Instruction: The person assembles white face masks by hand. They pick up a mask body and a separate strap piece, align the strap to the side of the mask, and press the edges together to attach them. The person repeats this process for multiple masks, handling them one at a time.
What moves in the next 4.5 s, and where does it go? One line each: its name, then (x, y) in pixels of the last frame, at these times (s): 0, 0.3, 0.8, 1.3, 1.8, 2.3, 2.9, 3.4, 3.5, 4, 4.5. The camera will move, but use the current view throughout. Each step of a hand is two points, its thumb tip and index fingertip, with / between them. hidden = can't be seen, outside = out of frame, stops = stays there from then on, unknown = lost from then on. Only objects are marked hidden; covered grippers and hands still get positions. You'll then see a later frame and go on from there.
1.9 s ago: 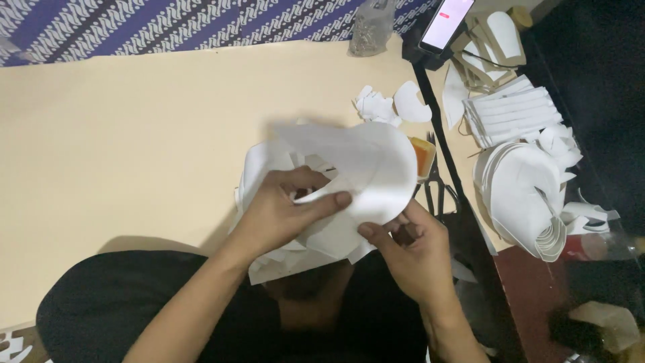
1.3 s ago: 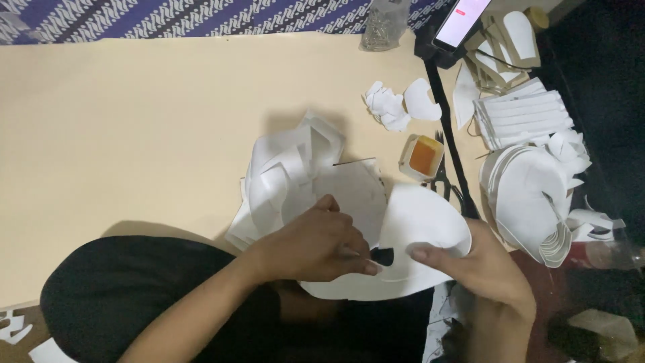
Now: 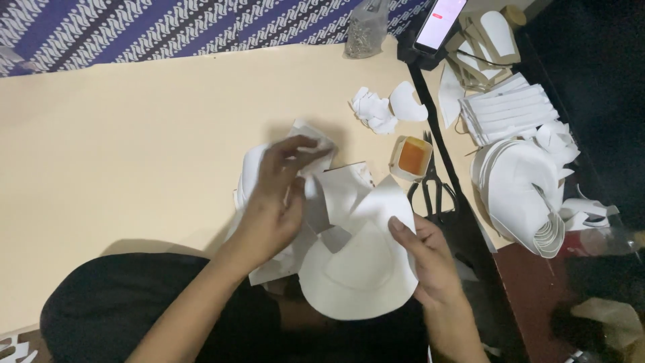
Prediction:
white curved mask piece with joined ends: (358, 252) (359, 227) (352, 220) (361, 218) (363, 219) (359, 220) (353, 223) (366, 221) (365, 220) (346, 223) (353, 254)
left hand: (307, 186)/(326, 158) (331, 193)/(347, 173) (332, 215)/(352, 174) (335, 232)/(363, 187) (340, 244)/(363, 187) (335, 247)/(366, 196) (349, 245)/(365, 199) (345, 229)/(340, 178) (350, 234)/(342, 214) (341, 220)/(336, 221) (320, 242)/(345, 225)
right hand: (394, 224)/(378, 215) (379, 234)/(374, 223) (378, 240)/(380, 236) (382, 246)/(383, 238) (383, 246)/(384, 240) (388, 244)/(380, 243) (369, 247)/(370, 223) (367, 234)/(379, 221) (368, 230)/(377, 219) (364, 240)/(376, 240) (411, 298)/(431, 226)

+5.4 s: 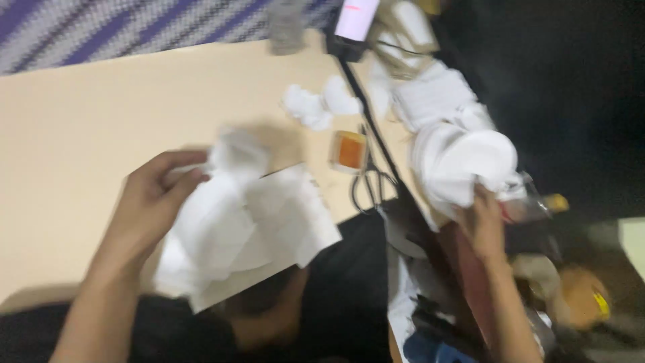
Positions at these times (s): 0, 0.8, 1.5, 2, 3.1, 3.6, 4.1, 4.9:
white curved mask piece with joined ends: (479, 163) (454, 181) stops
stack of long white fabric cutouts: (207, 207) (191, 197) (186, 233) (173, 196) (123, 190) stops
stack of curved white fabric cutouts: (227, 232) (227, 232) (230, 195) (285, 217) (235, 233) (231, 232) (185, 221) (185, 221)
flat notched white mask piece: hidden hidden hidden hidden hidden (240, 233) (247, 225) (273, 304)
left hand: (202, 173)/(203, 156) (218, 216)/(164, 172) (173, 167)/(172, 168) (183, 179)/(142, 166) (239, 203)/(222, 172) (245, 201)/(225, 169) (244, 200)/(248, 198) (273, 252)/(291, 254)
right hand: (457, 205)/(463, 199) (337, 205)/(343, 182) (247, 186)/(260, 160) (293, 187)/(302, 184) (332, 165)/(344, 156) (357, 169)/(360, 173) (357, 180)/(360, 189) (313, 241)/(290, 237)

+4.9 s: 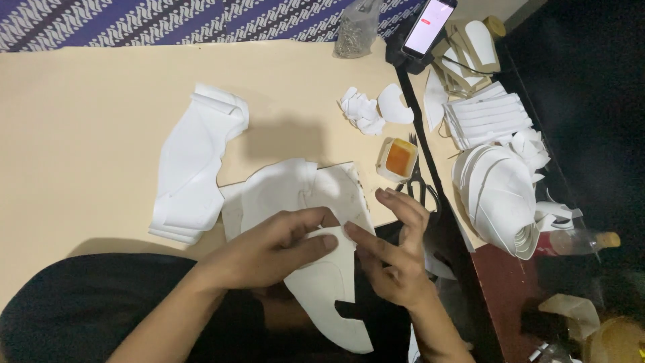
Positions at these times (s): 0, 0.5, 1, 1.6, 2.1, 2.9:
flat notched white mask piece: (324, 287) (328, 277) (321, 287) (315, 302) (311, 288) (329, 163)
left hand: (336, 238)/(349, 243) (335, 231)/(343, 240) (326, 210)/(339, 220) (335, 234)/(343, 238) (324, 216)/(345, 214) (259, 169)/(320, 156)
right hand: (366, 236)/(348, 227) (370, 243)/(346, 233) (376, 261)/(343, 260) (379, 237)/(346, 244) (375, 260)/(344, 272) (364, 223)/(431, 176)

